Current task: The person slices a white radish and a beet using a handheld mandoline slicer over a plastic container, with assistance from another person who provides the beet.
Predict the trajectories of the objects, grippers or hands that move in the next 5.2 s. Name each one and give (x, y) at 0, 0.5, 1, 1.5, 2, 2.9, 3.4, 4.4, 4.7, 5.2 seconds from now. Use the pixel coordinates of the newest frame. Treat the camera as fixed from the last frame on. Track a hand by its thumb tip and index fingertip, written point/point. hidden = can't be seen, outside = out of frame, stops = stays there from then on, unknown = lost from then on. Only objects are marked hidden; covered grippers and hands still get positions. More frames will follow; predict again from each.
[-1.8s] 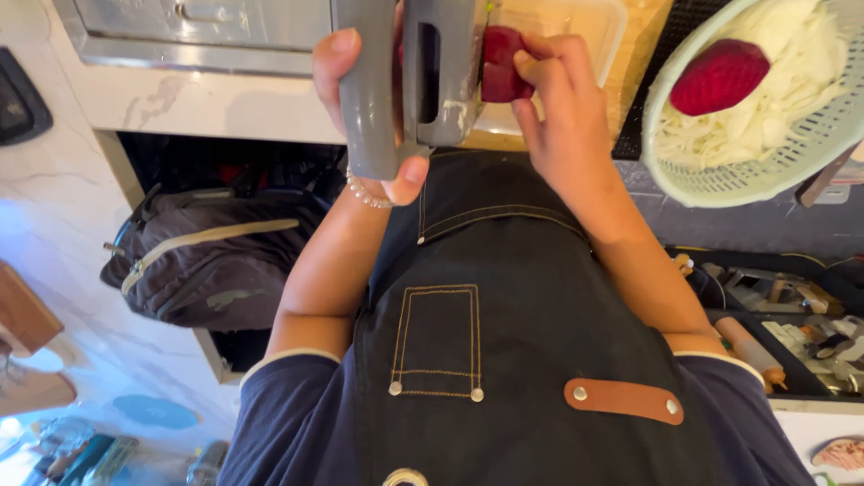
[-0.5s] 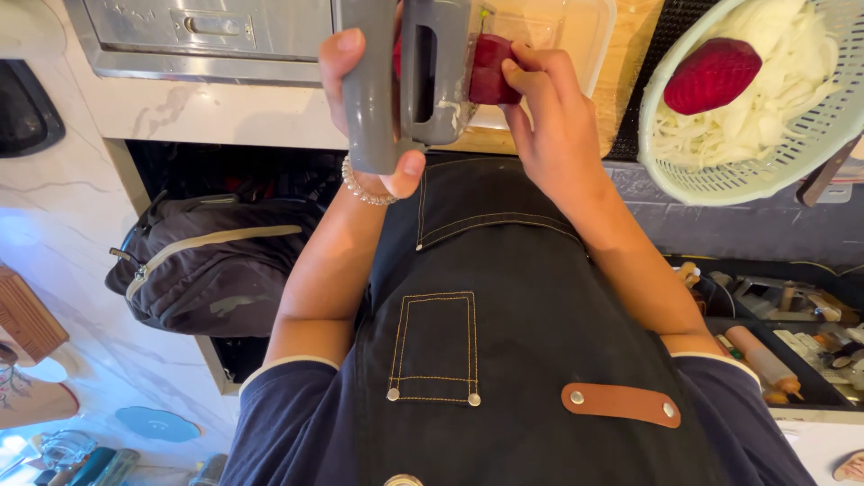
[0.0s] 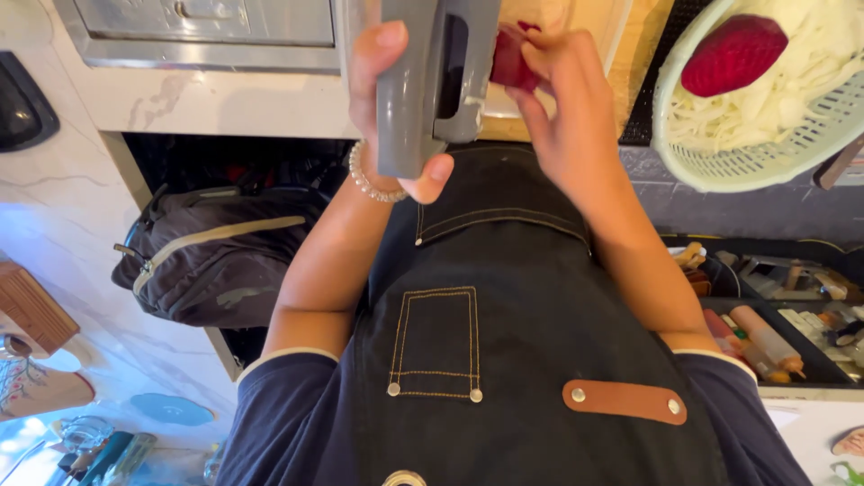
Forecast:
gray mandoline slicer: (454, 70) (442, 75) (449, 64) (414, 46) (414, 52) (412, 63) (413, 65) (417, 77) stops
small beet chunk: (510, 59) (498, 58) (507, 69) (514, 63) (493, 74) (474, 91) (472, 85) (492, 87) (497, 88) (508, 97)
left hand: (447, 170)/(389, 44) (425, 164)/(365, 34) (417, 149)/(380, 18) (324, 137)/outside (363, 135)/(282, 21) (356, 141)/(282, 34) (358, 135)/(292, 33) (366, 146)/(286, 45) (367, 157)/(281, 51) (373, 167)/(289, 56)
right hand: (520, 103)/(533, 69) (507, 87)/(514, 53) (510, 101)/(519, 64) (521, 99)/(531, 56) (515, 107)/(508, 67) (502, 120)/(500, 83) (496, 118)/(488, 77) (510, 113)/(498, 77) (513, 121)/(506, 79) (533, 113)/(527, 81)

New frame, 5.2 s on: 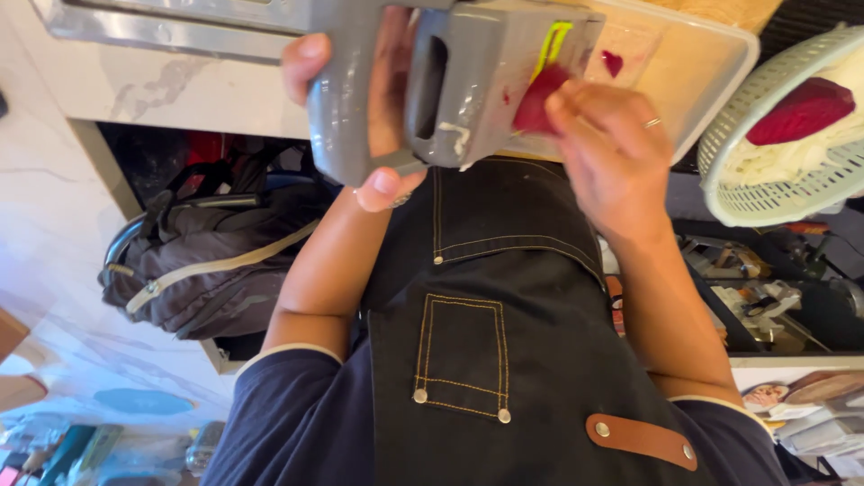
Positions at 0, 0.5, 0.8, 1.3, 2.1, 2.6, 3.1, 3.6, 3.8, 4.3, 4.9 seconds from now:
gray mandoline slicer: (456, 86) (469, 92) (452, 89) (458, 76) (469, 81) (471, 80) (477, 77) (489, 100) (503, 98) (491, 96) (478, 103)
small beet chunk: (540, 101) (552, 92) (557, 71) (531, 93) (577, 83) (587, 58) (522, 106) (572, 73) (576, 59) (535, 129) (560, 67)
left hand: (397, 179)/(307, 48) (412, 195)/(330, 56) (385, 198)/(297, 53) (402, 187)/(314, 38) (402, 176)/(312, 11) (395, 183)/(308, 11) (416, 185)/(321, 12) (450, 196)/(377, 22) (457, 200)/(401, 16) (446, 198)/(406, 18) (423, 199)/(388, 25)
right hand: (563, 120)/(567, 88) (562, 118)/(572, 101) (563, 95)/(570, 78) (539, 119)/(552, 113) (580, 92)/(601, 50) (587, 85)/(604, 38) (548, 125)/(554, 103) (578, 98)/(595, 71) (582, 82)/(601, 42) (562, 114)/(573, 120) (565, 86)/(582, 55)

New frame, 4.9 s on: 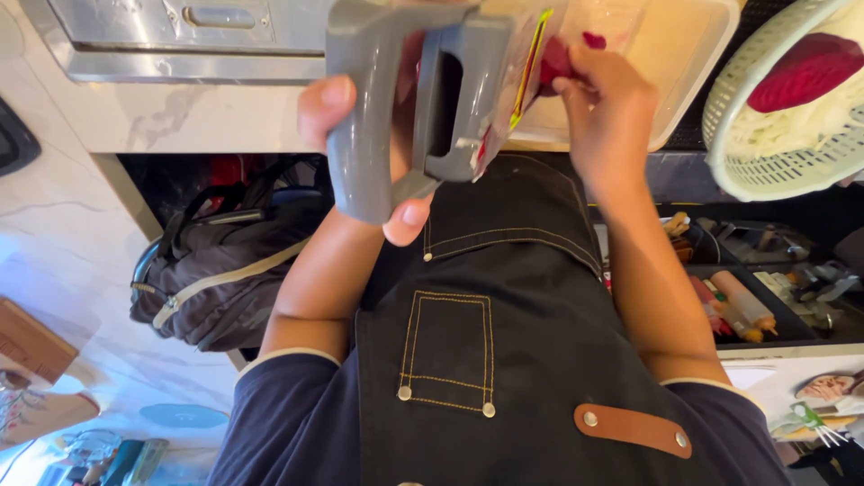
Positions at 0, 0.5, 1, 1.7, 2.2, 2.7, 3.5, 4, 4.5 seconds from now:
gray mandoline slicer: (459, 100) (459, 99) (475, 99) (471, 106) (487, 79) (471, 69) (478, 71) (470, 70) (487, 74)
small beet chunk: (553, 65) (525, 99) (535, 100) (551, 52) (555, 67) (534, 44) (549, 34) (555, 36) (536, 62)
left hand: (412, 196)/(369, 30) (414, 199)/(384, 33) (412, 201)/(400, 32) (409, 196)/(447, 18) (445, 187)/(379, 27) (426, 162)/(341, 29) (444, 155)/(372, 24) (431, 156)/(355, 27) (443, 153)/(375, 19)
right hand: (560, 84)/(574, 52) (534, 113)/(545, 116) (547, 117)/(553, 112) (555, 83)/(569, 59) (561, 100)/(579, 78) (538, 74)/(558, 48) (555, 62)/(570, 36) (559, 60)/(569, 32) (540, 93)/(554, 71)

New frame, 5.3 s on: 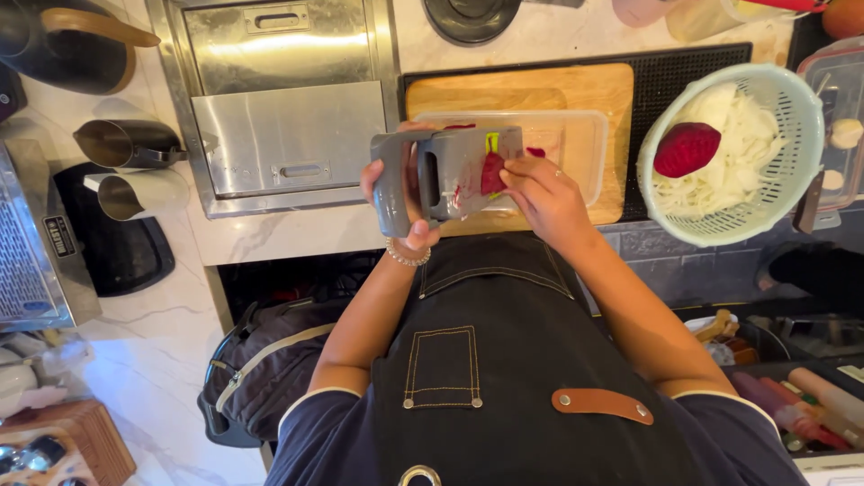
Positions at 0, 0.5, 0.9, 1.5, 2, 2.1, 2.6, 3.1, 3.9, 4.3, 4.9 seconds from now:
gray mandoline slicer: (451, 173) (450, 178) (453, 178) (456, 175) (458, 165) (457, 167) (458, 164) (455, 162) (459, 156) stops
small beet chunk: (493, 174) (518, 166) (487, 177) (494, 159) (493, 157) (493, 160) (500, 162) (497, 170) (507, 163) (503, 165) (494, 162)
left hand: (424, 228)/(373, 162) (428, 232)/(378, 166) (430, 230)/(383, 164) (434, 226)/(386, 157) (439, 213)/(390, 140) (439, 213)/(392, 139) (441, 211)/(393, 140) (434, 212)/(385, 140) (442, 206)/(399, 129) stops
right hand: (503, 186)/(506, 170) (523, 170)/(527, 157) (498, 193)/(499, 180) (503, 180)/(508, 164) (503, 179)/(504, 153) (502, 180)/(501, 160) (507, 171)/(511, 169) (506, 185)/(508, 167) (515, 176)/(517, 159) (510, 178)/(515, 164) (508, 173)/(510, 157)

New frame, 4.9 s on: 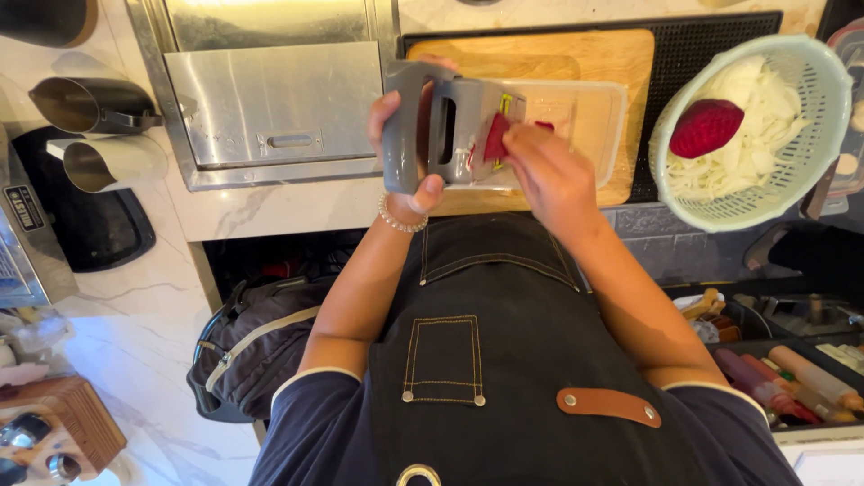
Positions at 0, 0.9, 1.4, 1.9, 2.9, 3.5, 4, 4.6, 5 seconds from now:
left hand: (444, 185)/(399, 101) (438, 177)/(393, 86) (443, 194)/(402, 103) (442, 190)/(399, 95) (459, 197)/(423, 105) (462, 189)/(425, 96) (455, 194)/(422, 99) (456, 192)/(420, 94) (456, 190)/(421, 92)

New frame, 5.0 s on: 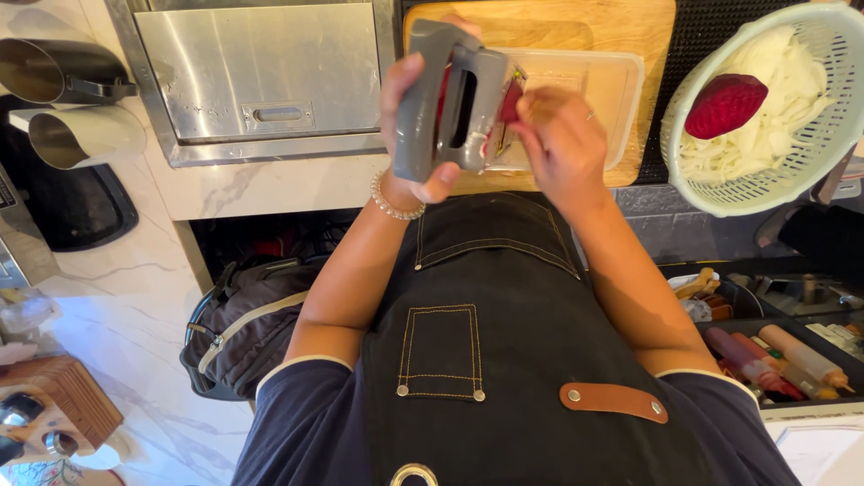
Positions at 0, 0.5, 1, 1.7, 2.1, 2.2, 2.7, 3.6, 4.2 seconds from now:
small beet chunk: (510, 104) (503, 119) (506, 107) (508, 121) (511, 113) (511, 101) (507, 97) (519, 105) (521, 97)
left hand: (456, 171)/(417, 62) (463, 168)/(423, 59) (450, 163)/(409, 53) (442, 166)/(397, 49) (451, 171)/(414, 53) (454, 171)/(418, 54) (451, 161)/(408, 45) (466, 169)/(428, 52) (474, 163)/(441, 47)

